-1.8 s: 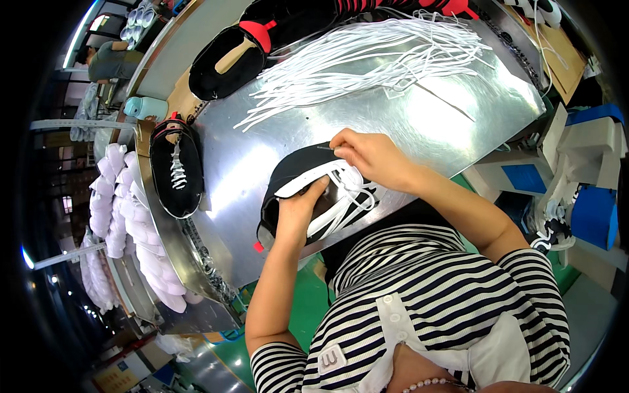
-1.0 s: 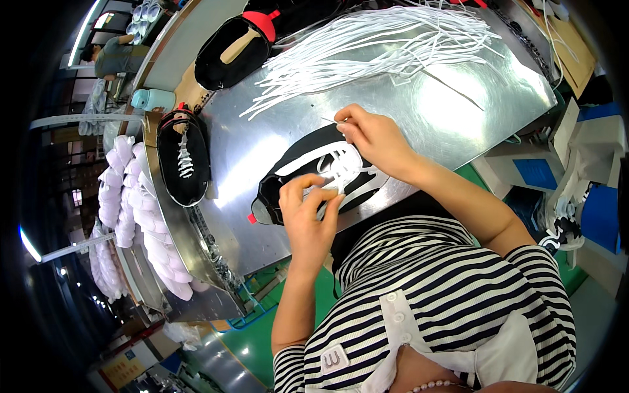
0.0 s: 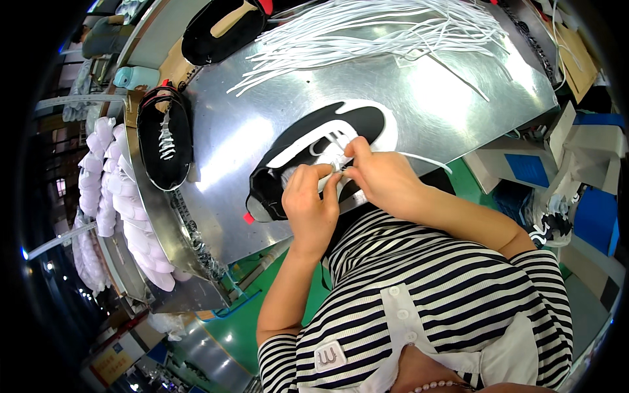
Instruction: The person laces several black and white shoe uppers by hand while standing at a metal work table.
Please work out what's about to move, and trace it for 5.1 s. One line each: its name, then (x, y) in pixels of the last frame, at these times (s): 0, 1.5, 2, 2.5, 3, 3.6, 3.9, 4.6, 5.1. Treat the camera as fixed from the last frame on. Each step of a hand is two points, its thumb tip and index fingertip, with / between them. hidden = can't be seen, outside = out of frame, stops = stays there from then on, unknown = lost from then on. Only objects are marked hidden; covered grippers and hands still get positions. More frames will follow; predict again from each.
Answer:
black and white shoe upper: (320, 159) (322, 172) (321, 174) (322, 175) (330, 170) (328, 156) (318, 154) (308, 158) (288, 151)
white shoelace: (336, 149) (349, 186) (351, 182) (351, 187) (351, 196) (352, 155) (337, 152) (343, 169) (328, 148)
small lacing awl: (346, 171) (335, 149) (332, 139) (340, 149) (349, 131) (357, 112) (379, 144) (400, 189) (355, 147)
left hand: (336, 175)/(328, 173) (335, 207)/(338, 199) (321, 174)/(294, 156) (321, 172)/(299, 161) (328, 177)/(311, 160) (305, 163)/(291, 138) (315, 199)/(288, 178) (328, 166)/(307, 159) (325, 171)/(316, 165)
right hand: (350, 173)/(354, 156) (326, 168)/(313, 157) (322, 156)/(318, 150) (341, 160)/(334, 143) (338, 173)/(335, 162) (355, 121)/(355, 110) (366, 169)/(371, 140) (385, 199)/(381, 195) (335, 165)/(345, 158)

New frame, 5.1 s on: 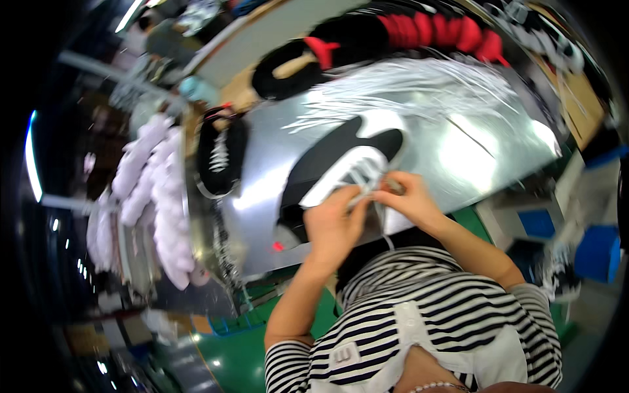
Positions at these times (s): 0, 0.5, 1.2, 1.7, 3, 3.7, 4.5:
black and white shoe upper: (339, 177) (367, 179) (353, 178) (356, 179) (358, 191) (363, 196) (357, 201)
white shoelace: (370, 183) (395, 179) (371, 168) (376, 171) (373, 205) (387, 185) (371, 200)
small lacing awl: (391, 186) (417, 188) (388, 161) (394, 194) (372, 184) (417, 137) (382, 173)
left hand: (366, 197)/(360, 191) (386, 191)/(382, 186) (371, 191)/(361, 185) (373, 191)/(361, 189) (373, 212)/(370, 208) (372, 213)/(353, 177) (352, 193)/(340, 175)
right hand: (373, 196)/(381, 194) (413, 200)/(412, 198) (381, 160)/(383, 153) (390, 196)/(395, 193) (371, 197)/(367, 186) (401, 148)/(396, 145) (371, 192)/(368, 189)

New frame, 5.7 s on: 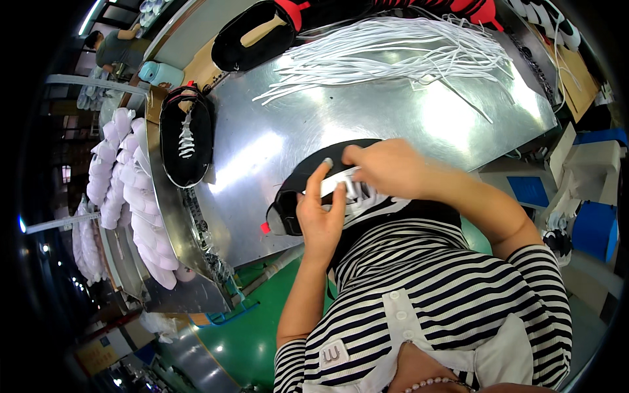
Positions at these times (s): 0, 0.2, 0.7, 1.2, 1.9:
black and white shoe upper: (339, 187) (341, 180) (342, 176) (354, 167) (368, 178)
white shoelace: (359, 195) (360, 185) (351, 179) (355, 177) (377, 203)
left hand: (345, 186)/(329, 164) (343, 181)/(325, 161) (341, 177)/(322, 157) (324, 160)/(319, 147) (351, 185)/(347, 159)
right hand: (359, 175)/(355, 159) (370, 167)/(369, 156) (364, 177)/(353, 171) (356, 232)/(351, 230) (406, 169)/(388, 154)

